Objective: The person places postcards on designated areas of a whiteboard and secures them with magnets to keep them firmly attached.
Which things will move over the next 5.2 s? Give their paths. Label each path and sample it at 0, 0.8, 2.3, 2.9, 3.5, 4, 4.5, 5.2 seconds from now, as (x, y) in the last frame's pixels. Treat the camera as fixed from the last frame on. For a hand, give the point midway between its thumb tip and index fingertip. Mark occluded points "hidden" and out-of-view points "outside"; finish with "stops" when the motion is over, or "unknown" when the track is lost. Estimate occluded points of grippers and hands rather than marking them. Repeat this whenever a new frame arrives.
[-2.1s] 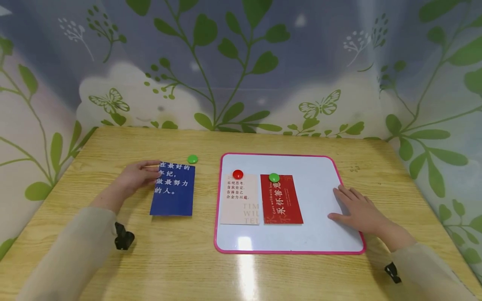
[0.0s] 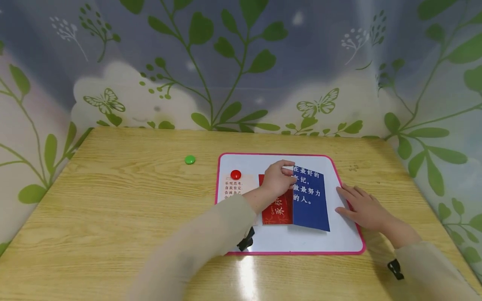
left hand: (292, 170) (297, 175) (266, 150) (227, 149) (193, 151) (193, 156) (194, 159) (203, 159)

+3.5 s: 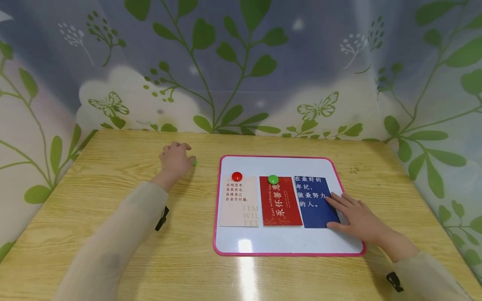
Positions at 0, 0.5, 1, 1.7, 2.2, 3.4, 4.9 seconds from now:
round green magnet: (193, 162) (193, 162) (192, 161) (201, 162) (218, 159) (300, 167) (312, 180)
left hand: (195, 153) (195, 158) (196, 161) (205, 161) (222, 160) (298, 166) (309, 176)

